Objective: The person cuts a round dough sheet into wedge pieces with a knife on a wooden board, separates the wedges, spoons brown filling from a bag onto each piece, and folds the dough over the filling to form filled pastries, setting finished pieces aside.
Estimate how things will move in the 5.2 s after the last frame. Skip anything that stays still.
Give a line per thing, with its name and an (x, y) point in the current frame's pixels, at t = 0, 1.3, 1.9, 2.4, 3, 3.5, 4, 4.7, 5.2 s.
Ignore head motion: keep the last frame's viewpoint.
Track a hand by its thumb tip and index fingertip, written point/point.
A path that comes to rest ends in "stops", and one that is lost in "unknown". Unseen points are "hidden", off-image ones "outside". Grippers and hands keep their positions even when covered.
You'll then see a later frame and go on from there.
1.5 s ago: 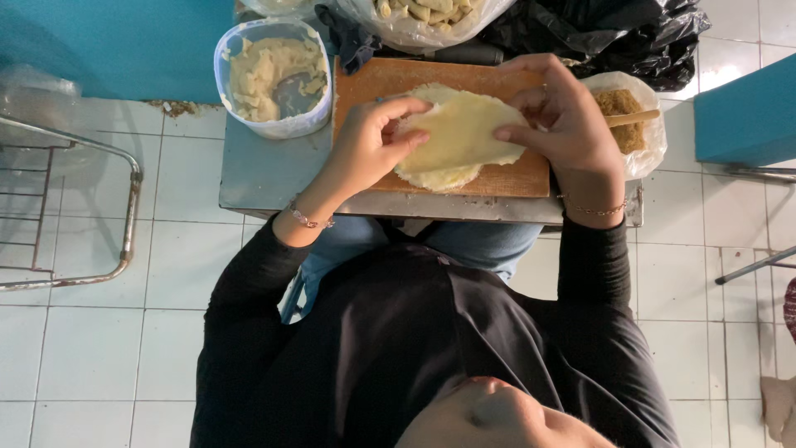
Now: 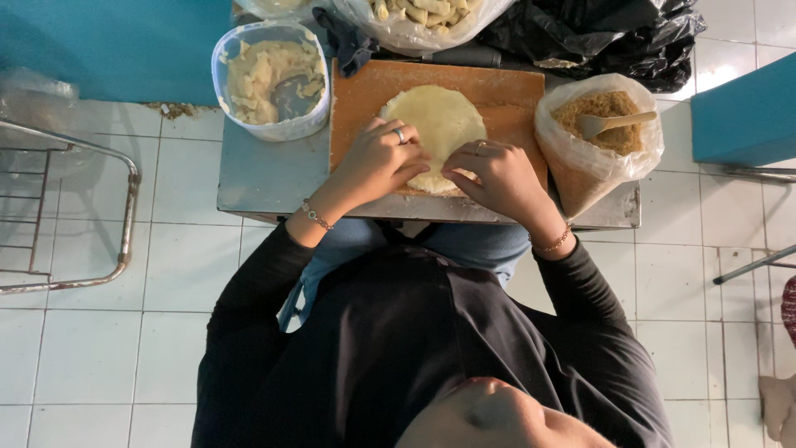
black-handled kitchen knife: (443, 56) (431, 56) (470, 113) (452, 168) (453, 167) (449, 169) (446, 169) stops
left hand: (427, 171)/(425, 162) (467, 157)/(465, 109) (427, 143)/(428, 134) (423, 165)/(423, 149) (424, 167)/(424, 146) (425, 167)/(425, 142) (423, 168)/(425, 143) (410, 140)/(452, 112) (408, 142)/(452, 93)
right hand: (449, 175)/(449, 172) (449, 49)/(458, 38) (503, 157)/(527, 134) (470, 222)/(464, 203) (466, 229)/(471, 178) (465, 235)/(468, 184) (460, 237)/(463, 185) (455, 236)/(458, 183) (448, 237)/(457, 183)

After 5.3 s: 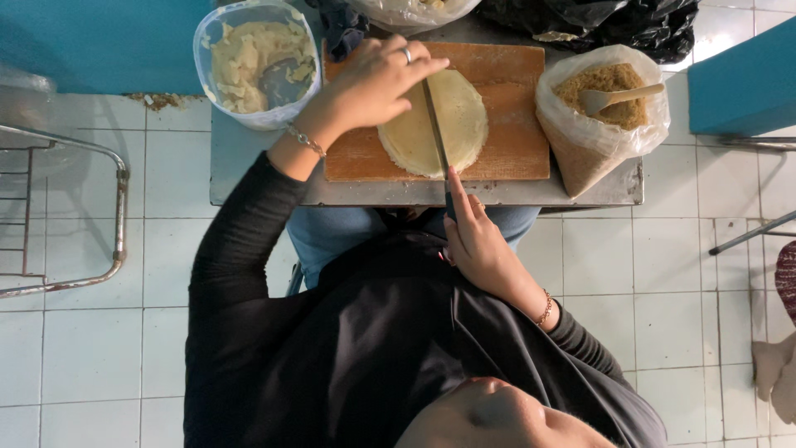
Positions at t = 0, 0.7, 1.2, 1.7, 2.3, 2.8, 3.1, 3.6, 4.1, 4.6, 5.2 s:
black-handled kitchen knife: (443, 157) (440, 158) (442, 159) (440, 153) (438, 146) (439, 142) (443, 148) (442, 137) (444, 145) (449, 165) (446, 168)
left hand: (413, 104)/(448, 58) (392, 98)/(427, 107) (395, 106)/(429, 107) (401, 127)/(437, 118) (401, 127)/(438, 118) (402, 120)/(440, 116) (404, 125)/(442, 116) (405, 124)/(444, 115) (411, 124)/(446, 119) (411, 142)/(449, 133) (411, 147)/(451, 135)
right hand: (448, 223)/(454, 167) (445, 229)/(454, 169) (450, 222)/(454, 166) (446, 212)/(453, 153) (443, 203)/(450, 147) (439, 187)/(447, 125) (450, 198)/(453, 141) (448, 186)/(453, 135) (450, 198)/(455, 142) (461, 224)/(466, 168) (455, 231)/(464, 174)

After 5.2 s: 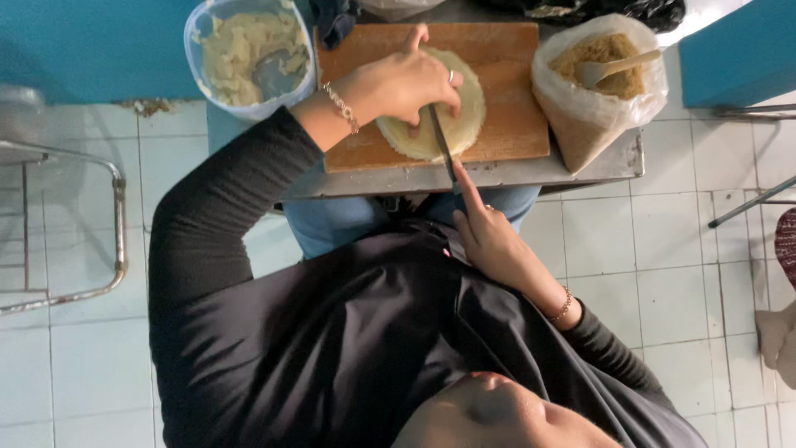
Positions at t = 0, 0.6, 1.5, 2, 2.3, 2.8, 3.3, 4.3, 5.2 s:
left hand: (408, 135)/(447, 121) (405, 118)/(445, 102) (410, 127)/(448, 113) (409, 119)/(447, 111) (415, 125)/(454, 114) (416, 119)/(455, 110) (419, 143)/(461, 140) (414, 144)/(460, 140) (419, 116)/(418, 62)

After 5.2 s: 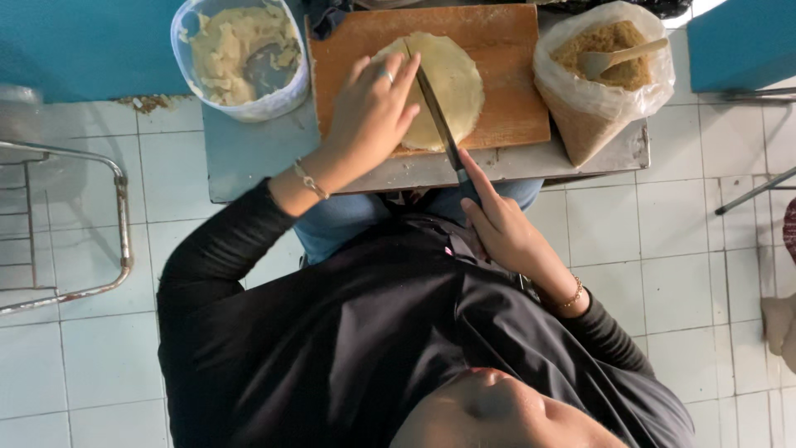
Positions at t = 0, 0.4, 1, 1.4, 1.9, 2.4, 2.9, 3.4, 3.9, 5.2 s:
black-handled kitchen knife: (446, 134) (431, 109) (441, 141) (502, 103) (502, 21) (421, 2) outside stops
half-round stack of dough sheets: hidden hidden hidden (401, 98) (393, 94) (390, 94) (376, 100) (382, 102) (388, 106) (388, 106)
left hand: (418, 110)/(416, 54) (413, 125)/(403, 75) (404, 87)/(395, 60) (404, 88)/(372, 32) (400, 85)/(380, 50) (390, 76)/(377, 44) (374, 80)/(367, 39) (374, 79)/(367, 41) (382, 79)/(373, 44) (395, 79)/(398, 36)
right hand: (467, 206)/(465, 149) (447, 172)/(448, 114) (462, 216)/(464, 159) (524, 163)/(518, 106) (543, 54)/(531, 12) (453, 11)/outside (439, 102)/(427, 78) (432, 80)/(432, 72) (420, 53)/(420, 42) (416, 68)/(400, 31)

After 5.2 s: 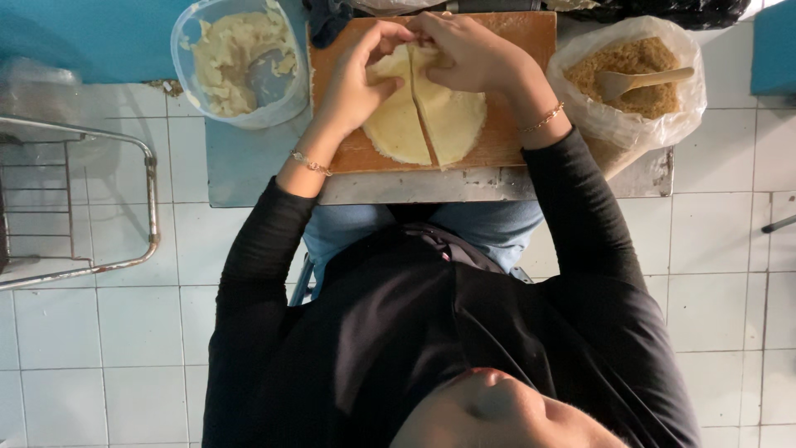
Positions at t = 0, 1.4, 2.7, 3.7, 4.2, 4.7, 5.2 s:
half-round stack of dough sheets: (396, 112) (394, 114) (370, 107) (406, 111) (381, 82) (371, 123) (369, 121)
half-round stack of dough sheets: (450, 109) (449, 114) (445, 113) (433, 83) stops
left hand: (405, 84)/(408, 40) (401, 86)/(385, 52) (375, 108)/(359, 68) (437, 101)/(384, 14) (358, 105)/(354, 82) (351, 137)/(341, 109) (350, 136)/(342, 109)
right hand: (429, 71)/(415, 32) (432, 80)/(417, 67) (422, 80)/(411, 62) (410, 108)/(427, 75) (419, 75)/(428, 51) (414, 140)/(410, 116) (401, 134)/(406, 110)

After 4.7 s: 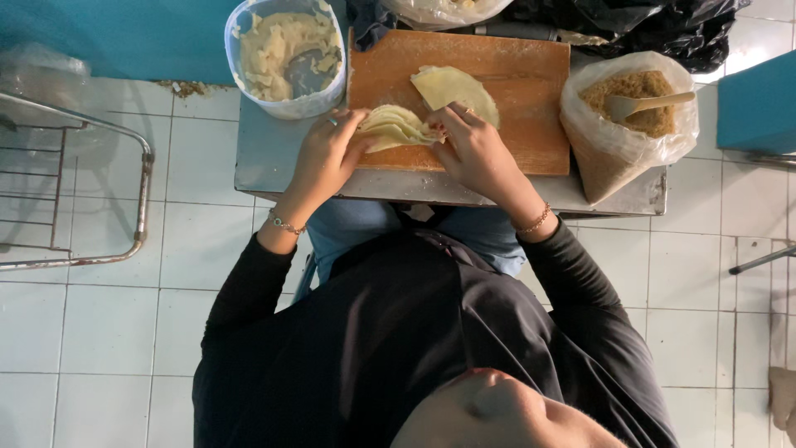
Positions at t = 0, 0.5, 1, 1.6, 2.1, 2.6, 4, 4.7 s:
half-round stack of dough sheets: (393, 127) (391, 125) (394, 119) (471, 106) (460, 108) (458, 111) (455, 114) (443, 124)
half-round stack of dough sheets: (458, 96) (458, 96) (458, 96) (458, 96) (458, 96) (458, 96) (451, 123) (444, 133)
left hand: (371, 139)/(366, 111) (370, 138)/(365, 112) (365, 123)/(371, 107) (459, 77)/(462, 57) (447, 84)/(450, 61) (446, 87)/(450, 62) (416, 109)/(457, 73) (405, 148)/(427, 93)
right hand: (433, 146)/(431, 123) (421, 139)/(428, 117) (427, 137)/(428, 115) (494, 130)/(496, 121) (482, 131)/(486, 120) (479, 135)/(488, 119) (454, 154)/(486, 68) (457, 166)/(454, 74)

